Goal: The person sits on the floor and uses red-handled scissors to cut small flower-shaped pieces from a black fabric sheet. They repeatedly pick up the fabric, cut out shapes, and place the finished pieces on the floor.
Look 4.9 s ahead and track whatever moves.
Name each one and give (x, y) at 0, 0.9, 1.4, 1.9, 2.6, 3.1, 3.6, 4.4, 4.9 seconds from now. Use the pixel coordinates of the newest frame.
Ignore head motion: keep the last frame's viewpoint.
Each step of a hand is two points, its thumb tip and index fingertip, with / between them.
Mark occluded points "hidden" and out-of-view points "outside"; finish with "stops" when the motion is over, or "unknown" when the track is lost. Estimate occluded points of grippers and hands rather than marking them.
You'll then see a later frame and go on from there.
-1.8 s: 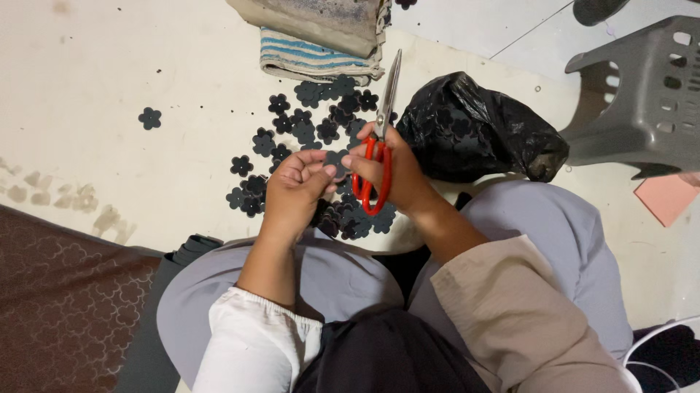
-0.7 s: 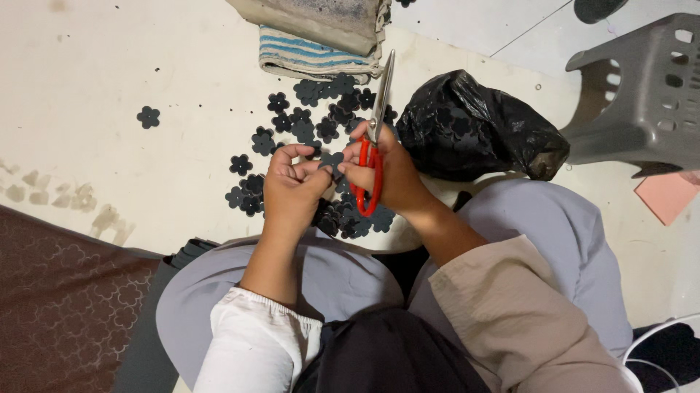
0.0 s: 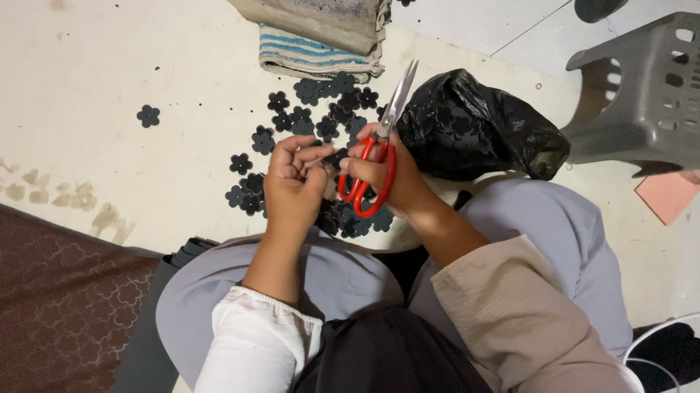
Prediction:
red-handled scissors: (381, 139) (398, 127) (483, 96) (383, 137) (392, 140) (376, 145) (388, 138) stops
black flower cutout: hidden hidden hidden (310, 146) (336, 165) (334, 174) (338, 166) (344, 163) (339, 156)
left hand: (319, 166)/(312, 141) (307, 155)/(312, 142) (310, 146)/(304, 145) (316, 143)/(300, 141) (321, 174)/(317, 165) (342, 180)/(331, 156) (349, 173)/(344, 165) (324, 160)/(339, 168) (328, 166)/(328, 156)
right hand: (350, 164)/(361, 139) (372, 140)/(381, 119) (450, 105)/(473, 85) (368, 157)/(379, 127) (358, 162)/(367, 137) (341, 179)/(352, 147) (349, 160)/(362, 134) (357, 154)/(366, 134) (356, 143)/(369, 134)

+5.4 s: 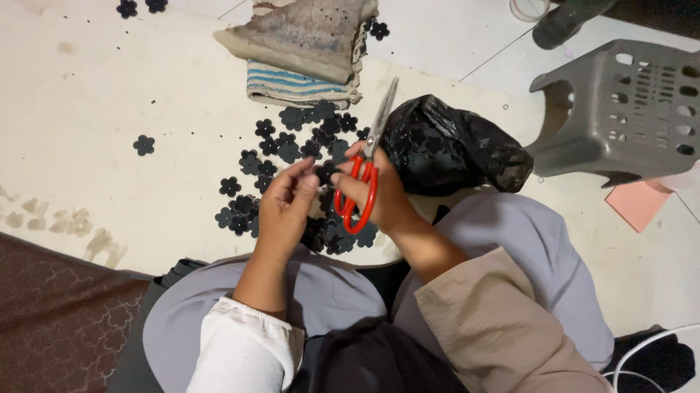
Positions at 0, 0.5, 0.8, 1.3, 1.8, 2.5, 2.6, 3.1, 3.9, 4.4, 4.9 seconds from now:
red-handled scissors: (367, 157) (358, 163) (358, 163) (356, 161) (363, 157) (358, 163) (358, 163) (368, 155) (354, 165) (342, 173) (358, 162)
black flower cutout: (326, 172) (322, 177) (321, 177) (323, 176) (328, 171) (326, 175) (327, 175) (330, 168) (325, 177) (317, 189) (326, 173)
left hand: (314, 178)/(314, 163) (319, 183)/(311, 178) (323, 183)/(328, 181) (323, 180)/(314, 181) (300, 176)/(303, 152) (327, 178)/(328, 181) (326, 177)/(324, 184) (316, 171)/(322, 156) (328, 179)/(325, 180) (303, 163)/(319, 177) (326, 179)/(330, 180)
right hand: (338, 179)/(350, 156) (333, 185)/(342, 160) (331, 184)/(339, 161) (333, 185)/(341, 160) (335, 177)/(346, 156) (332, 183)/(341, 159) (334, 183)/(342, 158) (340, 174)/(351, 154) (332, 188)/(339, 165) (323, 198)/(330, 175) (335, 184)/(344, 161)

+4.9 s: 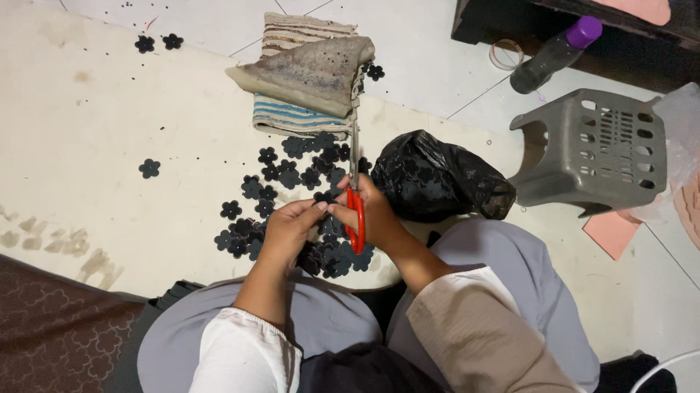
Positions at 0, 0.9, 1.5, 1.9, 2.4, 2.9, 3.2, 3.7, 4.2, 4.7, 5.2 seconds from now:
red-handled scissors: (354, 189) (361, 183) (363, 183) (363, 183) (389, 173) (416, 173) (352, 224) (352, 207) (353, 184) (346, 185) (355, 180)
black flower cutout: hidden hidden hidden hidden hidden hidden hidden (305, 204) (316, 197) (313, 192) (311, 189)
left hand: (323, 205)/(326, 206) (294, 187)/(305, 201) (321, 201)/(321, 208) (321, 201)/(322, 205) (292, 188)/(299, 175) (316, 243)/(309, 233) (314, 244)/(313, 238) (300, 206)/(305, 194) (310, 204)/(309, 189) (315, 186)/(317, 187) (306, 191)/(313, 191)
right hand: (332, 209)/(341, 188) (335, 202)/(345, 183) (336, 196)/(347, 182) (344, 200)/(349, 182) (362, 187)/(375, 171) (399, 173)/(409, 158) (345, 244)/(359, 220) (345, 220)/(350, 200) (334, 202)/(342, 182) (320, 197)/(332, 181) (332, 189)/(342, 173)

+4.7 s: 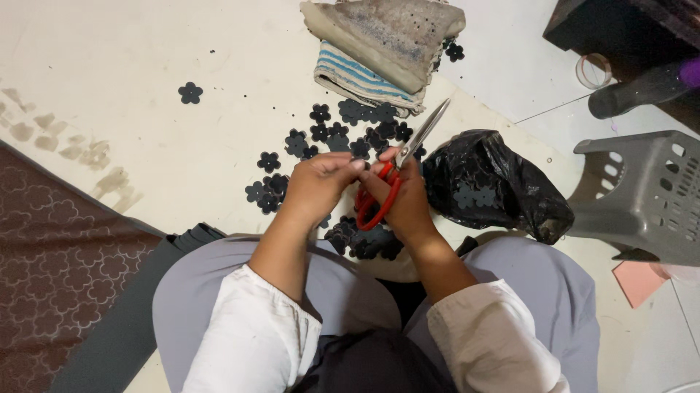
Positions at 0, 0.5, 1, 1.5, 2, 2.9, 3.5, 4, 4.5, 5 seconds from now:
red-handled scissors: (396, 166) (407, 163) (441, 159) (522, 150) (441, 162) (379, 177) (383, 174) (393, 174) (395, 167) (453, 156)
black flower cutout: hidden hidden hidden hidden (296, 167) (336, 185) (349, 186) (352, 183) (351, 175) hidden
left hand: (364, 159)/(361, 160) (351, 162)/(358, 164) (322, 161)/(326, 163) (288, 172)/(274, 160) (292, 170)/(283, 172) (336, 184)/(333, 183) (345, 183)/(346, 180) (344, 177)/(350, 178) (351, 182)/(356, 162) (305, 168)/(301, 164)
right hand: (366, 172)/(382, 158) (381, 167)/(395, 153) (420, 170)/(435, 150) (493, 158)/(524, 145) (418, 177)/(435, 158) (351, 188)/(364, 170) (356, 186)/(369, 169) (363, 185)/(377, 165) (365, 176)/(381, 160) (449, 162)/(445, 163)

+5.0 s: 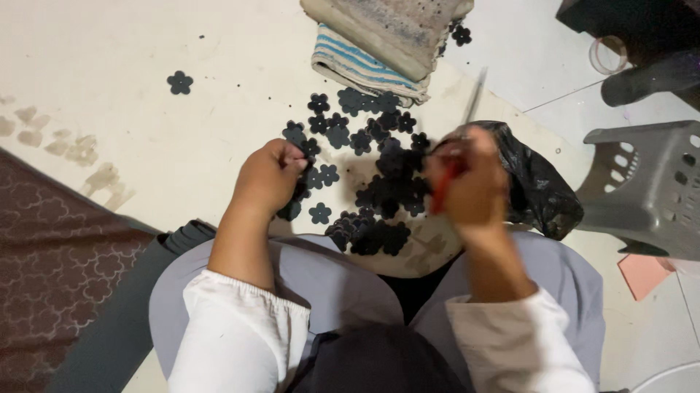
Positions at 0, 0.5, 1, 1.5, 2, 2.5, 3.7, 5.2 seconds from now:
red-handled scissors: (458, 147) (432, 161) (391, 166) (380, 177) (383, 172) (382, 170) (446, 159) (404, 180)
black flower cutout: hidden hidden (345, 179) (336, 188) (333, 185) (335, 183) hidden hidden
left hand: (303, 161)/(299, 157) (313, 163)/(292, 153) (345, 175)/(343, 171) (329, 182)/(331, 181) (331, 178)/(334, 175) (307, 154)/(318, 164) (296, 199)/(281, 179) (342, 172)/(352, 171)
right hand: (454, 154)/(450, 155) (409, 173)/(431, 148) (357, 180)/(376, 159) (348, 191)/(364, 168) (348, 184)/(363, 166) (347, 183)/(366, 165) (422, 168)/(449, 144) (373, 197)/(389, 173)

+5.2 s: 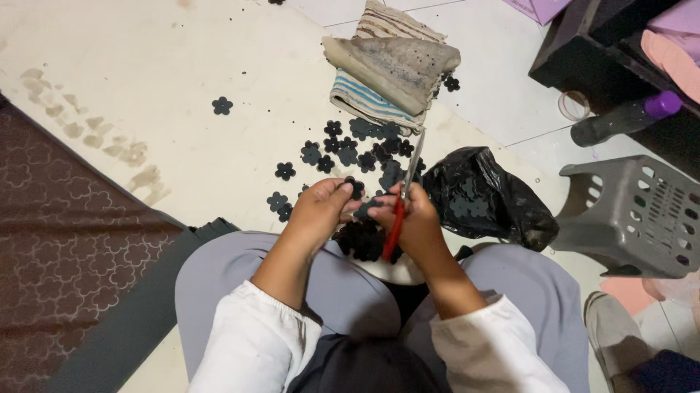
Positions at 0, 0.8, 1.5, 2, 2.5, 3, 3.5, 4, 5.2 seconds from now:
red-handled scissors: (402, 196) (403, 193) (403, 192) (405, 186) (404, 189) (403, 191) (413, 187) (409, 187) (406, 188)
black flower cutout: (353, 189) (362, 207) (359, 196) (357, 200) (358, 196) (359, 196) (365, 195) (363, 193) (362, 199)
left hand: (350, 186)/(358, 187) (351, 189)/(360, 206) (357, 202)/(354, 199) (353, 205)/(354, 204) (360, 199)/(356, 207) (352, 184)/(358, 199) (350, 197)/(353, 189) (368, 202)/(357, 190) (357, 188)/(360, 198)
right hand: (375, 209)/(390, 190) (373, 204)/(389, 190) (375, 198)/(387, 187) (375, 197)/(388, 184) (376, 197)/(390, 183) (374, 198)/(387, 185) (392, 180)/(391, 187) (378, 196)/(390, 182) (376, 196)/(389, 185)

